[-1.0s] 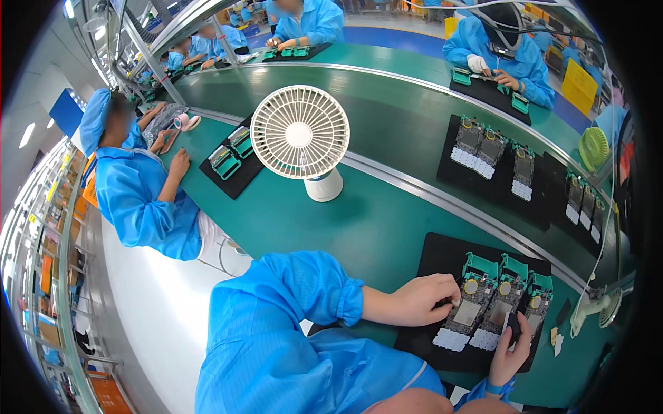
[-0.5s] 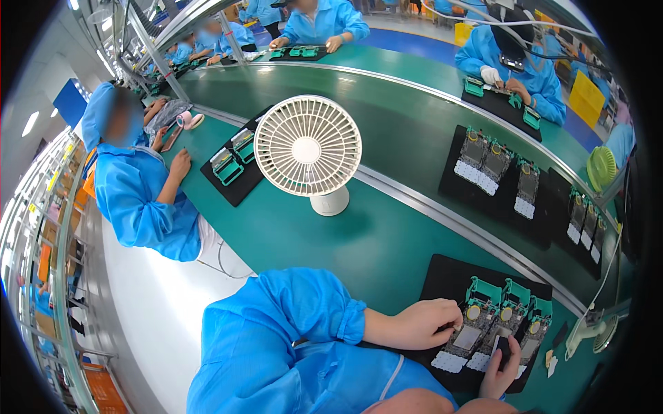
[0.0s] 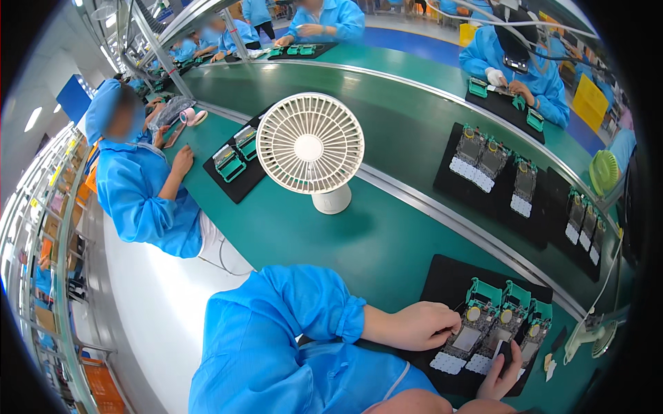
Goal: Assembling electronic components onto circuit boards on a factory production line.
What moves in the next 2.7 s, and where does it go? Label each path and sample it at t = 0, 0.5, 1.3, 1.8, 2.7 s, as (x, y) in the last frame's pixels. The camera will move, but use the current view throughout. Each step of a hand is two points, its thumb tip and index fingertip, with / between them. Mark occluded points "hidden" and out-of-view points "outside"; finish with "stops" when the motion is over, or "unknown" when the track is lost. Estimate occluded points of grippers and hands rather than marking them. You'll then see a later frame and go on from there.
small black hand tool with a pale edge: (503, 355) (501, 354) (485, 361) (469, 371) (456, 369)
left hand: (447, 335)/(452, 331) (441, 346)/(449, 342) (435, 356)/(440, 345) (436, 360)/(445, 349) (437, 356)/(444, 352)
right hand: (502, 358)/(515, 342) (496, 364)/(503, 349) (466, 367)/(485, 362) (460, 374)/(477, 363) (450, 369)/(458, 362)

